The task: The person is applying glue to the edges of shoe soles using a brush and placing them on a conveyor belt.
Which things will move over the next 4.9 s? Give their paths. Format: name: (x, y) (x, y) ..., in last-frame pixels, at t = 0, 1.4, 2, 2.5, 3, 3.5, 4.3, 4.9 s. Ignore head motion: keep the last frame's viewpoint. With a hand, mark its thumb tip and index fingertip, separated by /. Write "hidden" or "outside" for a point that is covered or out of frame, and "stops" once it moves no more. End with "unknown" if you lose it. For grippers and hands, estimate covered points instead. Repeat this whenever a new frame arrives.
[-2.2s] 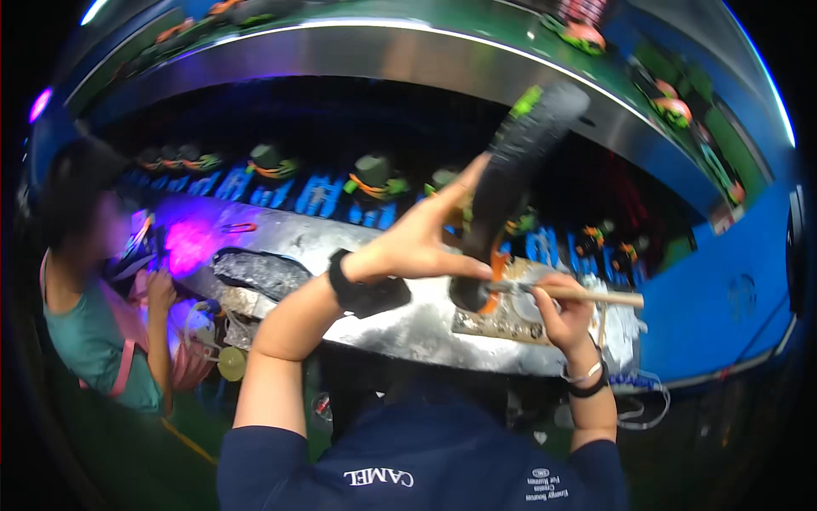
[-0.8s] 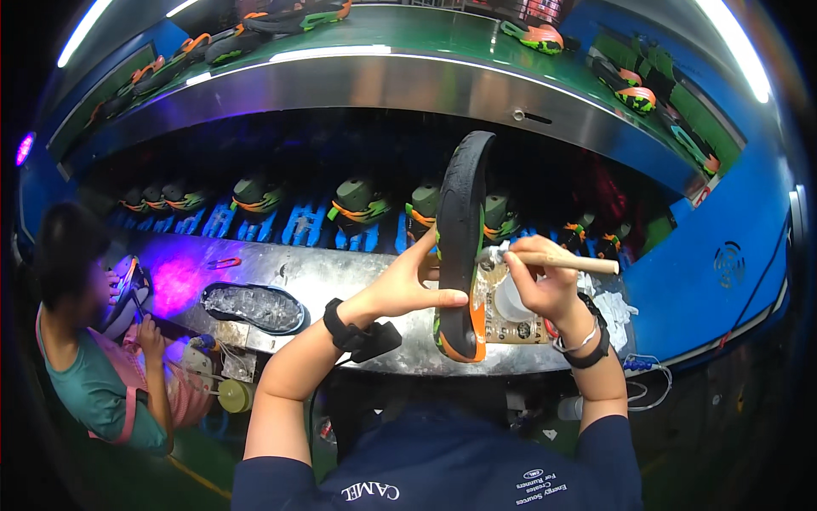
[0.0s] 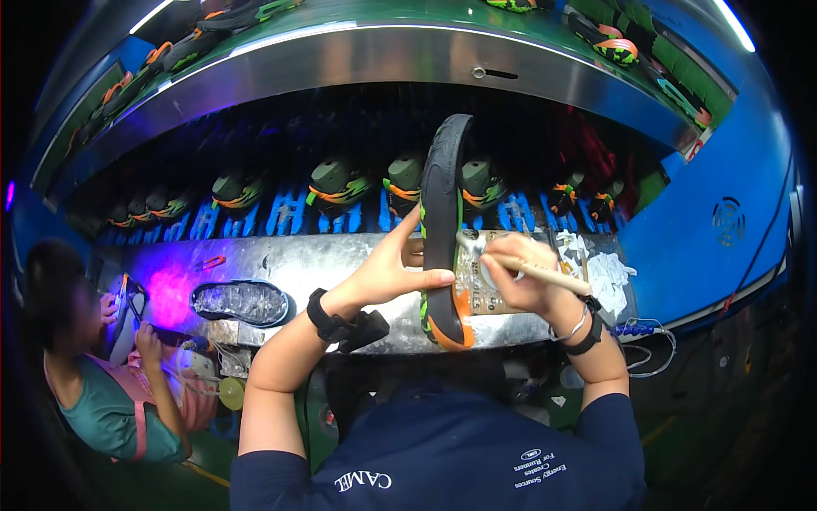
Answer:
wooden-handled glue brush: (526, 267) (651, 300) (639, 276) (631, 289) (629, 299) (594, 246) (569, 239) (528, 242)
black sole with orange and green trim: (443, 230) (579, 28) stops
black sole with orange and green trim: hidden (266, 2) outside (358, 16) (356, 7) (377, 302) (397, 318) (418, 339)
left hand: (452, 280)/(438, 206) (235, 26)/(222, 21) outside (373, 4)/(326, 4) outside (352, 254)/(420, 255) (385, 278)/(434, 283) (409, 292)/(452, 299)
right hand: (487, 262)/(491, 259) (645, 290)/(640, 288) (630, 266)/(623, 272) (624, 280)/(616, 284) (619, 292)/(616, 292) (564, 250)/(566, 249) (537, 242)/(539, 238) (492, 245)/(492, 241)

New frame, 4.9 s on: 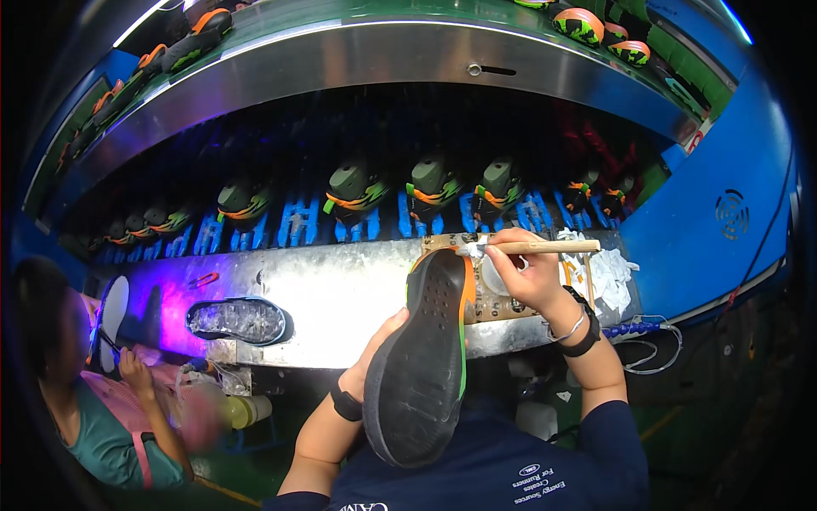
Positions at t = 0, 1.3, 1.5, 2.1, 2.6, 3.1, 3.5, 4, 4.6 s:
wooden-handled glue brush: (530, 248) (539, 253) (531, 260) (530, 280) (533, 325) (559, 291) (536, 242) (533, 298) (624, 299)
black sole with orange and green trim: (419, 354) (438, 343) (440, 343) (436, 332) (426, 318) (408, 314) (419, 331) (418, 315) outside
left hand: (407, 306)/(452, 311) (425, 310)/(438, 280) (425, 311)/(436, 279) (425, 309)/(419, 261) (416, 300)/(397, 240) (391, 294)/(389, 241) (412, 309)/(413, 251) (411, 297)/(398, 234) outside
right hand: (492, 252)/(492, 248) (501, 253)/(503, 248) (493, 257)/(496, 255) (484, 295)/(486, 290) (487, 341)/(490, 339) (538, 291)/(532, 284) (502, 244)/(500, 239) (496, 318)/(493, 312) (611, 298)/(609, 292)

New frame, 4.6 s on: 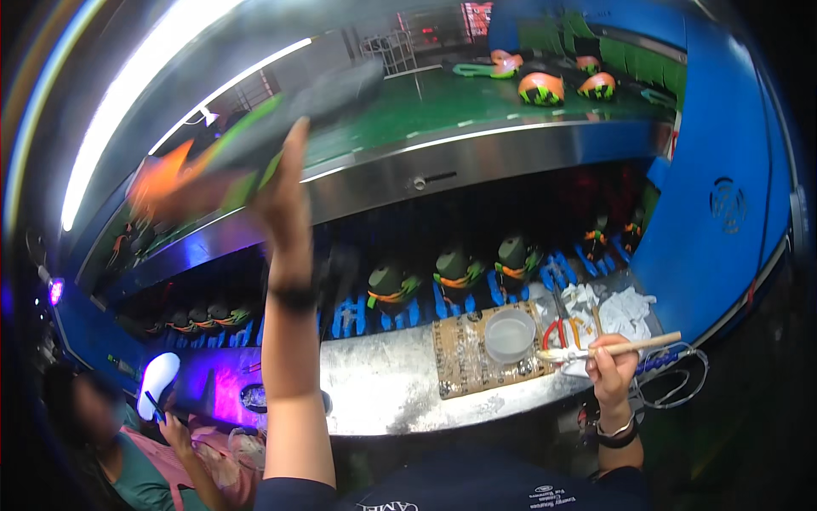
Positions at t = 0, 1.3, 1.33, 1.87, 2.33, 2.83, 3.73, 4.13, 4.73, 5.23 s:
wooden-handled glue brush: (610, 349) (591, 348) (595, 349) (583, 327) (573, 311) (555, 313) (503, 345) (507, 350) (499, 337) (505, 343)
black sole with orange and green trim: (255, 143) (363, 94) stops
black sole with orange and green trim: hidden (225, 164) (231, 162) (203, 147) (335, 326) (418, 404) (411, 271) (415, 255) (410, 276) (407, 285)
left hand: (293, 146)/(288, 128) (250, 168)/(207, 178) (251, 166)/(209, 175) (213, 136)/(178, 118) (299, 345)/(317, 307) (389, 421)/(421, 398) (393, 370)/(362, 272) (392, 365)/(353, 268) (398, 362)/(370, 271) (400, 360)/(382, 279)

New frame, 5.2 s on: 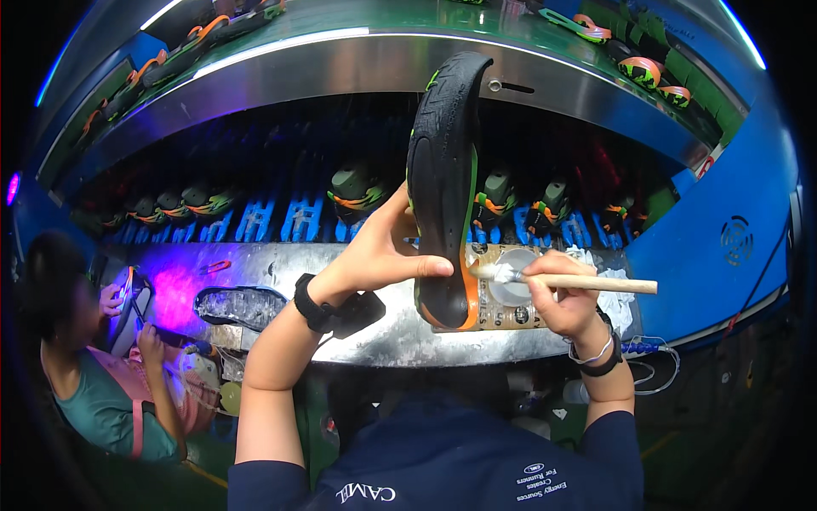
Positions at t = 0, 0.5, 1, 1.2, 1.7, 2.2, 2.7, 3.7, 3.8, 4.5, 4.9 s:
wooden-handled glue brush: (564, 280) (556, 254) (577, 217) (567, 236) (576, 288) (559, 274) (529, 303) (581, 330) (581, 331) (567, 323) (574, 339)
black sole with orange and green trim: (444, 192) (455, 207) (463, 224) (462, 209) (432, 206) (330, 328) (363, 286) (583, 33) stops
black sole with orange and green trim: hidden hidden hidden hidden hidden hidden hidden (275, 3) (278, 3) outside (278, 36)
left hand: (450, 274)/(440, 173) (459, 271)/(454, 181) (469, 281)/(467, 206) (472, 273)/(459, 178) (449, 266)/(434, 181) (291, 345)/(338, 316) (303, 285)/(370, 281) (246, 21)/(248, 15) (245, 21)/(251, 15) (292, 19)/(302, 11) (265, 34)/(226, 59)
right hand: (530, 284)/(529, 272) (517, 248)/(517, 242) (537, 199)/(538, 197) (529, 224)/(530, 220) (527, 306)/(523, 298) (575, 279)/(576, 245) (539, 293)/(533, 264) (588, 313)/(574, 301) (588, 316)/(575, 305) (575, 311)/(562, 301) (585, 328)/(567, 318)

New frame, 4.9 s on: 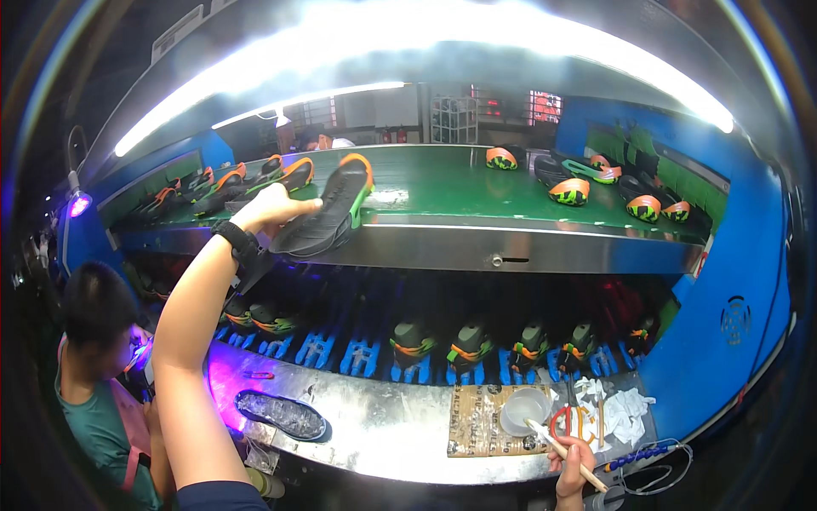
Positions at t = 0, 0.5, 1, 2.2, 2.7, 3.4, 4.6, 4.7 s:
wooden-handled glue brush: (567, 456) (585, 453) (604, 422) (556, 386) (524, 384) (523, 383) (524, 399) (521, 403)
black sole with orange and green trim: (328, 211) (372, 293) (401, 424) (421, 463) (440, 480) (437, 478) (448, 470) (450, 466)
left hand: (318, 208)/(288, 220) (354, 295)/(373, 287) (364, 413)/(407, 393) (395, 426)/(428, 430) (418, 444)/(451, 441) (419, 445)/(451, 446) (431, 448)/(440, 417) (431, 446)/(441, 414)
right hand: (576, 446)/(561, 440) (596, 442)/(578, 437) (587, 420)/(590, 418) (534, 388)/(536, 384) (495, 385)/(498, 382) (495, 384)/(498, 381) (497, 406)/(500, 399) (495, 410)/(498, 404)

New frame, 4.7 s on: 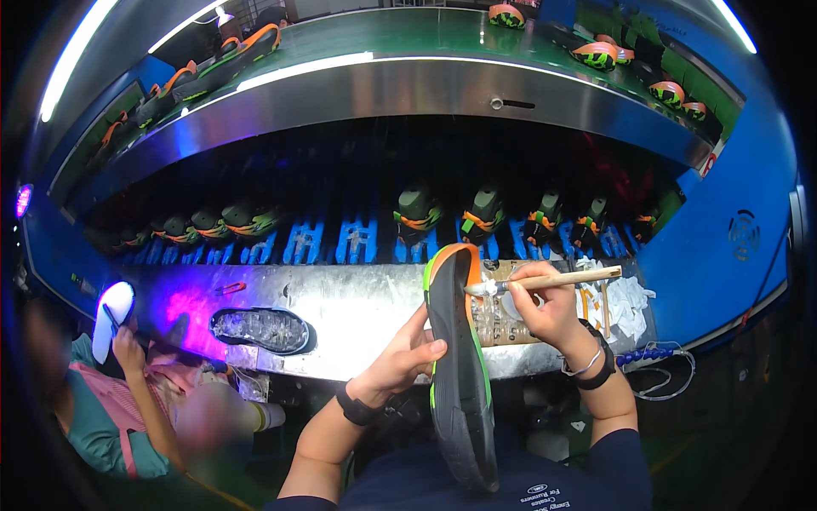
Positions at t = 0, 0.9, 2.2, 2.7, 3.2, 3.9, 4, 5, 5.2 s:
wooden-handled glue brush: (544, 281) (554, 341) (629, 322) (618, 314) (612, 293) (595, 282) (586, 283) (557, 318) (551, 323)
black sole with orange and green trim: (458, 362) (443, 322) (431, 5) (431, 5) hidden hidden hidden hidden hidden
black sole with orange and green trim: (230, 65) (230, 65) (230, 65) (240, 58) (288, 174) (426, 347) (433, 349) (440, 240) (440, 236)
left hand: (445, 343)/(447, 298) (438, 318)/(419, 245) (314, 80)/(298, 70) (229, 66)/(189, 70) (145, 149)/(170, 110) (416, 375)/(431, 331) (428, 387)/(437, 342) (445, 341)/(450, 261) (445, 336)/(446, 255)
right hand: (513, 291)/(516, 282) (513, 363)/(513, 357) (622, 318)/(620, 315) (607, 311)/(607, 311) (591, 291)/(594, 285) (571, 284)/(573, 283) (567, 289)/(569, 287) (520, 329)/(522, 323) (517, 337)/(518, 331)

